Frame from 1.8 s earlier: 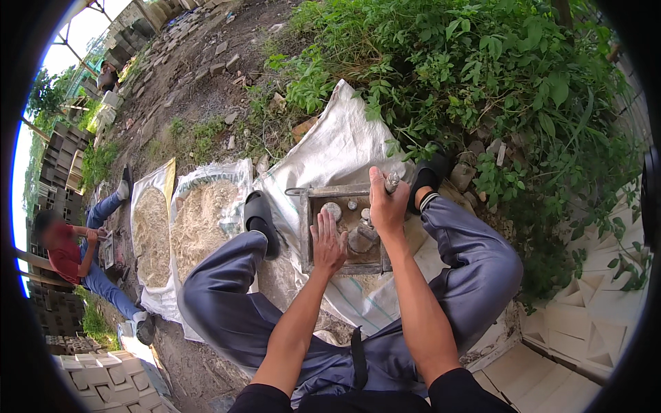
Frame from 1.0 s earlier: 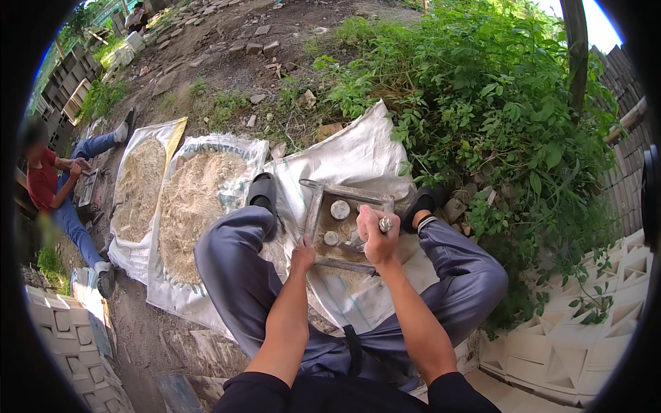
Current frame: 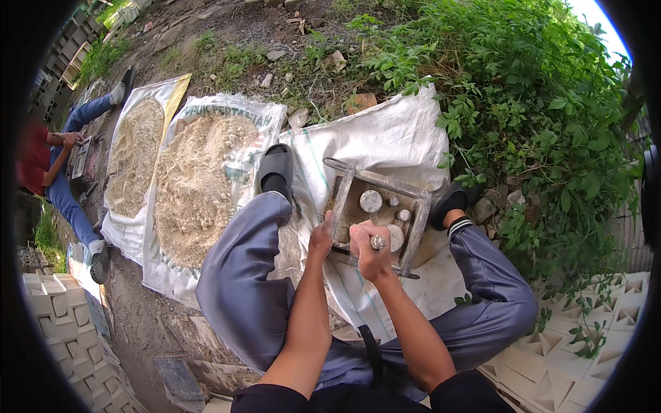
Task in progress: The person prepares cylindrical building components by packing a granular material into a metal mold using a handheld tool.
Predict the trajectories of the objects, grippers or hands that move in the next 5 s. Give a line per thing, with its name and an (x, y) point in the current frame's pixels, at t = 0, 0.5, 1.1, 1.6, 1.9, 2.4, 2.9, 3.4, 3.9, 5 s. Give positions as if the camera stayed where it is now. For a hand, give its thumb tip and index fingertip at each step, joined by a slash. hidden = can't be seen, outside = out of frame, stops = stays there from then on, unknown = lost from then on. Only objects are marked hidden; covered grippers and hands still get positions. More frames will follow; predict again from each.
metal tamping hammer: (368, 246) (371, 254) (383, 263) (401, 275) (407, 273) (416, 277) (410, 279) (402, 280) (392, 279) (373, 274)
right hand: (357, 221)/(363, 248) (358, 234)/(362, 260) (373, 254)/(376, 271) (391, 271)/(393, 285) (400, 270)/(402, 285) (409, 272)/(409, 286) (405, 276)/(406, 291) (395, 274)/(399, 291) (381, 270)/(386, 285) (358, 263)/(364, 280)

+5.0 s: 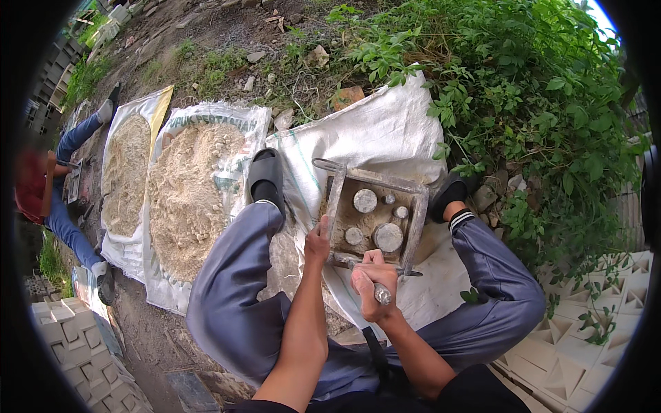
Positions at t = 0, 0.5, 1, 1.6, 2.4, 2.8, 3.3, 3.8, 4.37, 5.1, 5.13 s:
metal tamping hammer: (371, 280) (372, 248) (365, 229) (363, 232) (372, 233) (369, 258) (372, 263) (366, 267) (375, 255) (365, 263) (365, 260)
right hand: (355, 270)/(362, 287) (411, 242)/(375, 229) (445, 201)/(380, 181) (441, 194)/(382, 167) (404, 215)/(366, 237) (397, 255)/(361, 262) (405, 259)/(366, 265) (402, 268)/(363, 271) (378, 255)/(370, 251) (357, 261)/(359, 257) (354, 259)/(356, 256)

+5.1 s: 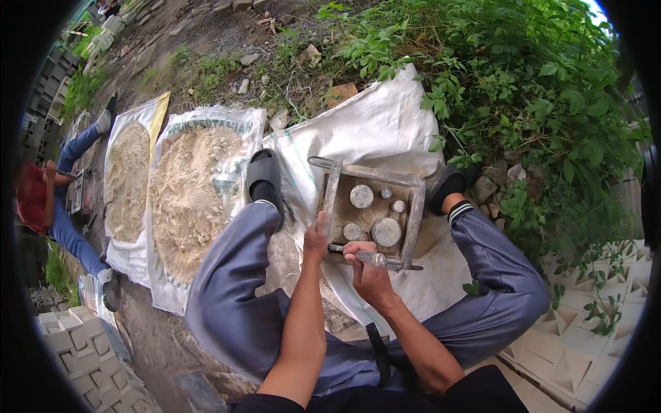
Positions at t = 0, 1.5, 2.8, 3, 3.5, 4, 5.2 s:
metal tamping hammer: (362, 256) (385, 271) (389, 269) (403, 277) (394, 274) (382, 274) (380, 258)
right hand: (350, 256)/(352, 253) (374, 272)/(379, 265) (380, 271)/(384, 267) (382, 272)/(387, 267) (377, 270)/(383, 265) (369, 275)/(374, 269) (365, 261)/(369, 253)

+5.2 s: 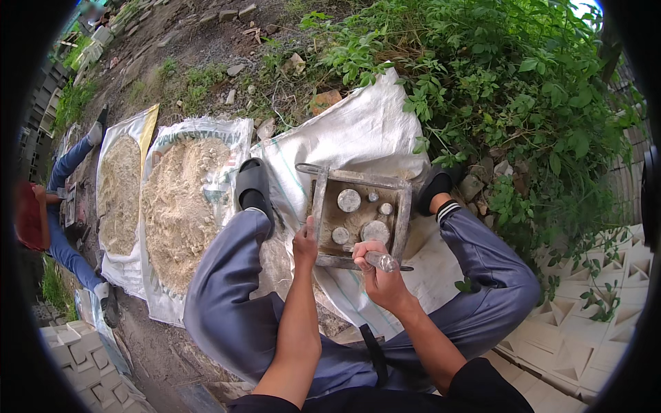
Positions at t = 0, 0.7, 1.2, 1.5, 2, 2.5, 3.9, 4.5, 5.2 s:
metal tamping hammer: (372, 258) (420, 221) (418, 232) (408, 229) (408, 223) (411, 215) (406, 218) (408, 216) (411, 217)
left hand: (310, 218)/(313, 225) (311, 215)/(304, 216) (327, 225)/(322, 206) (331, 240)/(322, 210) (327, 243)/(316, 215) (338, 239)/(341, 223) (342, 253)/(319, 241) (359, 249)/(351, 236) (341, 247)/(323, 228)
right hand: (357, 262)/(360, 254) (413, 216)/(411, 218) (398, 204)/(398, 212) (402, 203)/(399, 204) (399, 195)/(397, 193) (407, 187)/(405, 191) (400, 190)/(400, 191) (400, 190)/(399, 191) (405, 188)/(402, 197)

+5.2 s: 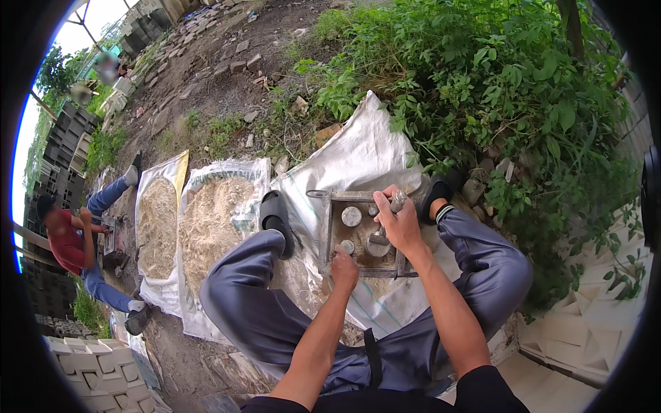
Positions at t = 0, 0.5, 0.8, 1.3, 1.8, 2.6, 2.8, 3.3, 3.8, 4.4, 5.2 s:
metal tamping hammer: (387, 219) (386, 216) (385, 220) (386, 217) (387, 215) (392, 216) (390, 213) (391, 220) (394, 253) (397, 254) (398, 249)
left hand: (350, 261)/(333, 246) (363, 263)/(356, 246) (373, 267)/(361, 244) (373, 259)/(360, 240) (354, 251)/(348, 251) (352, 251)/(357, 234) (349, 249)/(361, 231) (368, 265)/(363, 243) (364, 269)/(354, 264) (367, 278)/(358, 270) (366, 279)/(356, 268)
right hand: (375, 194)/(377, 203) (374, 192)/(375, 201) (372, 194)/(376, 203) (374, 194)/(375, 199) (377, 193)/(380, 203) (380, 194)/(382, 202) (381, 191)/(382, 200) (380, 193)/(380, 204) (383, 227)/(385, 239) (391, 235)/(394, 250) (398, 220)/(397, 238)

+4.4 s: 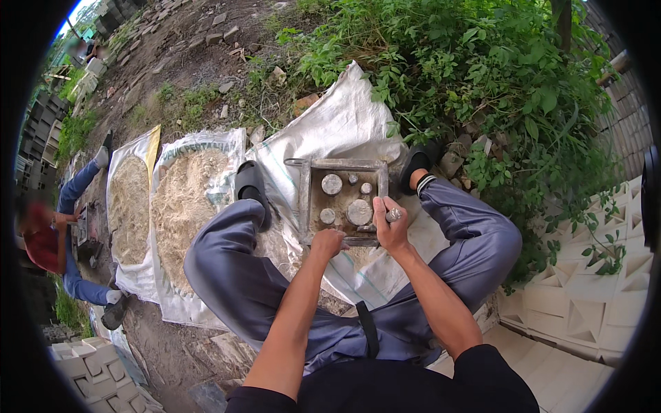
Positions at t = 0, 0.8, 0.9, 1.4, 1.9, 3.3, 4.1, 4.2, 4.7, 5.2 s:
metal tamping hammer: (382, 221) (383, 215) (372, 218) (383, 234) (371, 229) (328, 224) (362, 232) (359, 229) (361, 234) (363, 234)
left hand: (347, 250)/(338, 242) (346, 251)/(335, 240) (346, 252)/(335, 242) (346, 251)/(336, 241) (338, 249)/(331, 242) (316, 248)/(295, 213) (312, 251)/(293, 215) (310, 251)/(291, 216) (327, 250)/(289, 215) (329, 252)/(293, 222)
right hand: (375, 201)/(378, 217) (383, 186)/(382, 205) (372, 190)/(372, 206) (378, 208)/(379, 224) (364, 207)/(366, 221) (317, 199)/(320, 215) (351, 209)/(353, 224) (349, 210)/(353, 224) (351, 215)/(356, 230) (352, 217)/(357, 236)

